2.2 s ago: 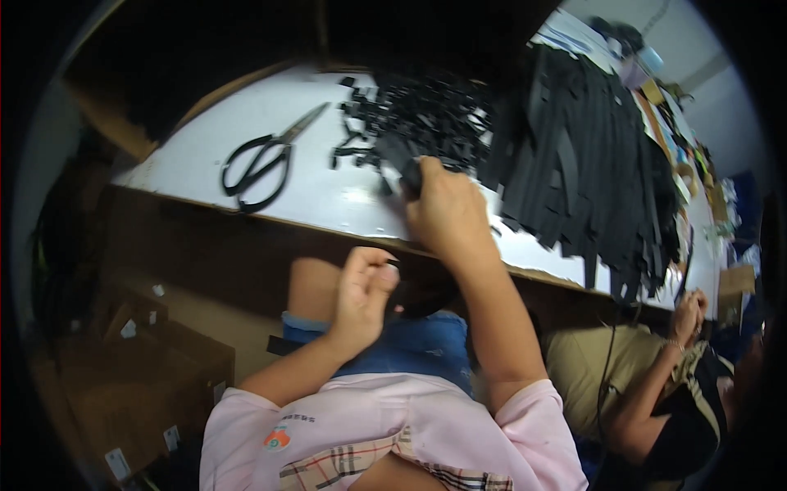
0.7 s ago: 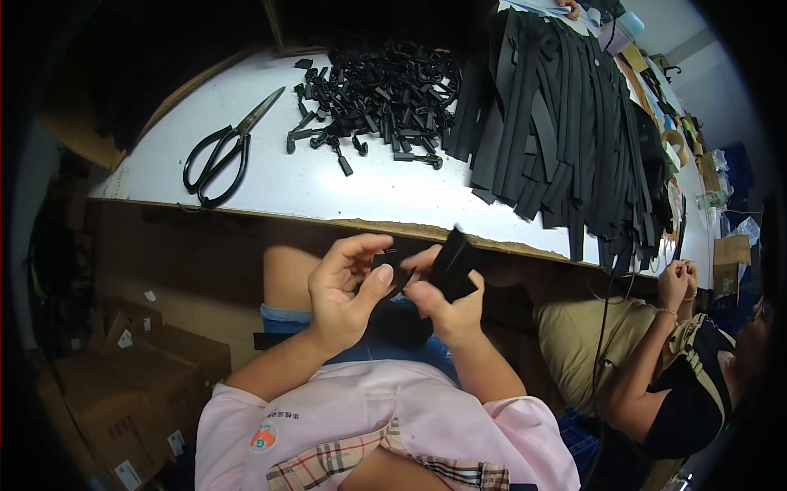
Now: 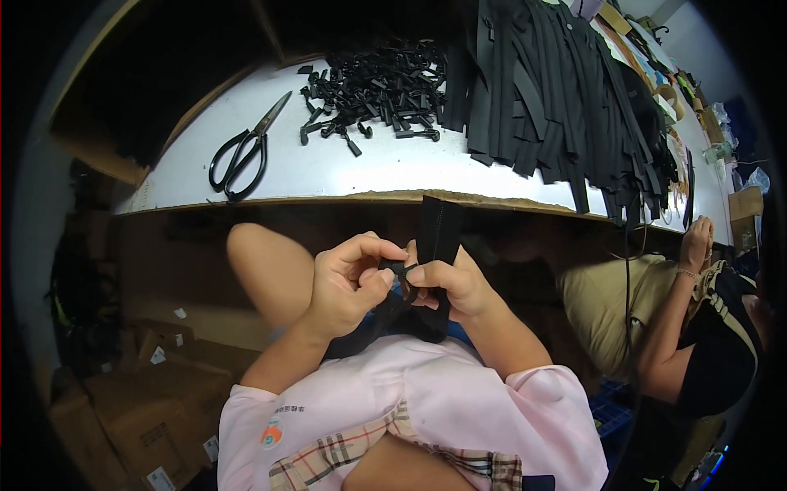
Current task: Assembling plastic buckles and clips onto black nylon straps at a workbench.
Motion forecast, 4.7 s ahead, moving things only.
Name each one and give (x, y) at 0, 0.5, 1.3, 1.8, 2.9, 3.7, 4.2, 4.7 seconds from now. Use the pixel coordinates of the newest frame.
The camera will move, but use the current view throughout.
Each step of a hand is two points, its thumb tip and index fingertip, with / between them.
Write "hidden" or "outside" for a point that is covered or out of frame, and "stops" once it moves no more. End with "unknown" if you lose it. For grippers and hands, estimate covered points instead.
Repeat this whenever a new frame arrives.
bunch of black straps: (437, 252) (442, 254) (458, 240) (467, 240) (481, 43) (445, 65) stops
single black strap: (389, 301) (401, 307) (422, 265) hidden hidden hidden hidden hidden
small black clip: (407, 270) (410, 277) (435, 230) hidden hidden hidden hidden hidden
left hand: (390, 274)/(401, 253) (396, 278)/(411, 262) (427, 234)/(430, 215) (426, 208)/(424, 206) unknown
right hand: (412, 275)/(415, 278) (418, 282)/(425, 283) (437, 234)/(432, 245) (431, 241)/(440, 223) (501, 5)/outside (495, 66)/(522, 43) (458, 135)/(473, 97) (460, 142)/(470, 111)

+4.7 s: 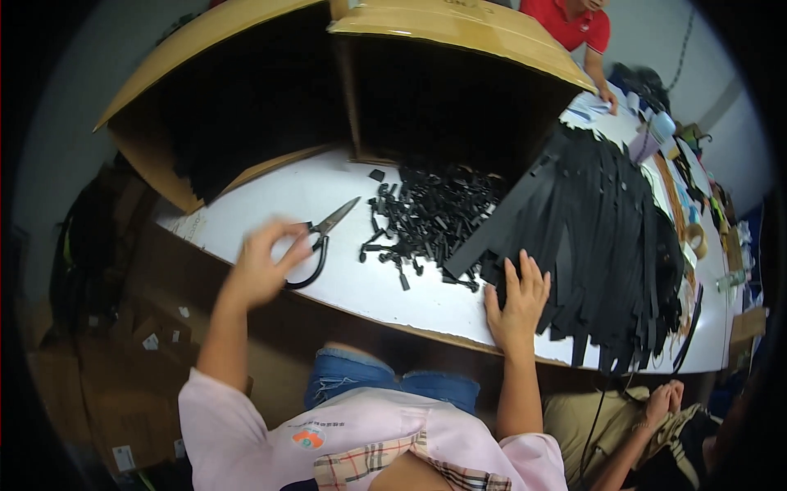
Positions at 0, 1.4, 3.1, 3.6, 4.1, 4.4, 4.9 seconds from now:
bunch of black straps: hidden (283, 127) hidden hidden (311, 359) (471, 322) (470, 321)
left hand: (304, 255)/(303, 236) (307, 158)/(309, 137) unknown

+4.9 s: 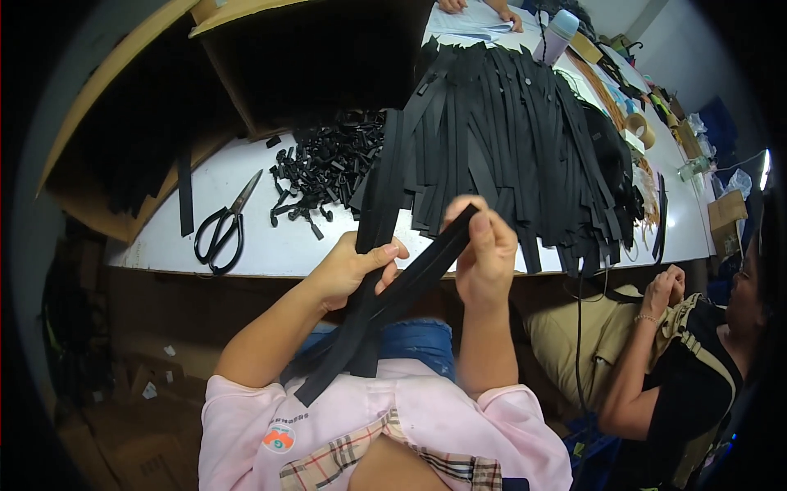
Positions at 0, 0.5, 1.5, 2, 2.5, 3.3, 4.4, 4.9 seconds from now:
bunch of black straps: (375, 245) (359, 268) (357, 244) (358, 260) (376, 275) (295, 292) (266, 265) (267, 266)
left hand: (400, 245)/(403, 257) (373, 222)/(405, 254) (343, 213)/(380, 261) (369, 252)/(394, 282) (391, 313)/(384, 317) (299, 286)/(323, 304) (263, 250)/(289, 274) (261, 249)/(287, 273)
right hand: (479, 215)/(449, 215) (567, 186)/(535, 180) (386, 236)/(380, 216) (389, 275)/(390, 259) (367, 292)/(377, 217) (372, 186)/(391, 157) (622, 222)/(625, 227) (655, 220)/(656, 220)

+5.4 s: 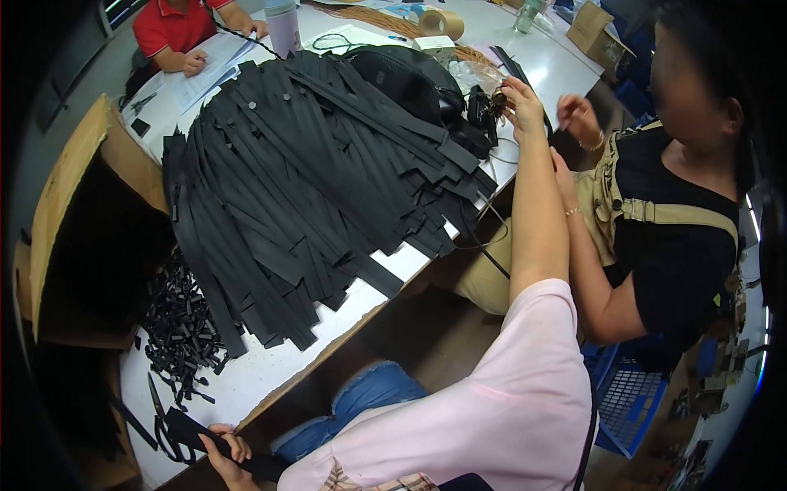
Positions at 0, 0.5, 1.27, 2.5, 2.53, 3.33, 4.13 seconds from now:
bunch of black straps: (209, 441) (209, 440) (213, 443) (261, 423) (255, 425) (175, 488) (242, 428)
bunch of keys: (497, 107) (483, 99) (482, 108) (376, 213) stops
single black strap: hidden hidden hidden (270, 416) (268, 420) (205, 485) (278, 443)
small black clip: hidden hidden hidden hidden hidden (206, 372) (244, 381)
left hand: (196, 433)/(226, 432) (196, 433)/(226, 432) (200, 439)/(229, 435) (269, 431)/(286, 422) (267, 431)/(280, 421) (174, 469)/(174, 462) (260, 424)/(264, 418)
right hand: (503, 89)/(505, 80) (492, 75)/(495, 58) (480, 111)/(491, 101) (275, 423)/(262, 409) (273, 424)/(265, 413) (217, 379)/(208, 368) (256, 383)/(251, 378)

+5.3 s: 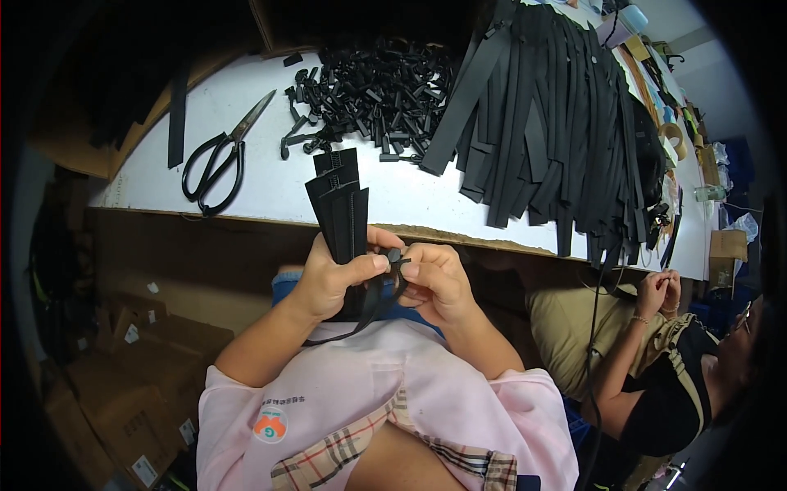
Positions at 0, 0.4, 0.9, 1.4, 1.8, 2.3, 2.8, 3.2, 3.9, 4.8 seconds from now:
bunch of black straps: (344, 233) (353, 248) (352, 247) (368, 235) (388, 242) (347, 210) (263, 259) (329, 245) (335, 248) (337, 231)
single black strap: (379, 301) (383, 303) (378, 302) (379, 288) (391, 273) (398, 280) (339, 182) (393, 226) (397, 254) (451, 189)
single black strap: hidden hidden hidden hidden hidden hidden hidden hidden (364, 249) (366, 280)
small black clip: hidden hidden hidden hidden hidden hidden hidden hidden (405, 160) (407, 177)
left hand: (383, 261)/(391, 247) (391, 270)/(396, 255) (393, 269)/(397, 251) (385, 248)/(378, 248) (394, 241)/(387, 238) (366, 213)/(380, 224) (297, 248)/(317, 266) (330, 240)/(357, 270) (360, 254)/(365, 264) (372, 246)/(374, 240)
right hand: (406, 266)/(410, 278) (404, 267)/(410, 278) (400, 272)/(404, 284) (399, 257)/(399, 270) (403, 250)/(399, 257) (398, 307)/(396, 308) (355, 191)/(327, 151) (382, 192)/(360, 155) (373, 271)/(377, 270) (415, 188)/(418, 184)

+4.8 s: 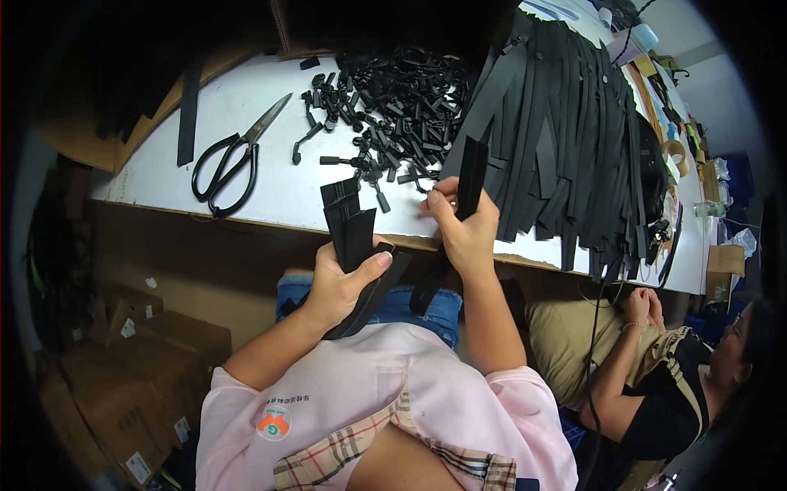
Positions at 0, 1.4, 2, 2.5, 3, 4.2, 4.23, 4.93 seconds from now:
bunch of black straps: (352, 239) (372, 245) (365, 252) (356, 258) (375, 251) (182, 242) (175, 256) (333, 232)
single black strap: (465, 203) (434, 266) (438, 268) (445, 281) (467, 268) (336, 192) (339, 174) (402, 229)
single black strap: (379, 288) (385, 314) (387, 303) (388, 304) (449, 285) hidden hidden hidden
small black clip: (424, 189) (409, 275) (410, 263) (408, 275) hidden hidden hidden hidden
left hand: (386, 255)/(388, 250) (401, 278)/(403, 264) (401, 275)/(403, 257) (391, 268)/(393, 263) (397, 265)/(397, 271) (230, 220)/(229, 217) (197, 221)/(197, 215) (364, 246)/(361, 237)
right hand: (430, 200)/(432, 196) (419, 278)/(419, 275) (408, 273)/(405, 278) (395, 283)/(406, 269) (431, 296)/(416, 274) (356, 220)/(349, 192) (362, 204)/(357, 177) (390, 166)/(395, 151)

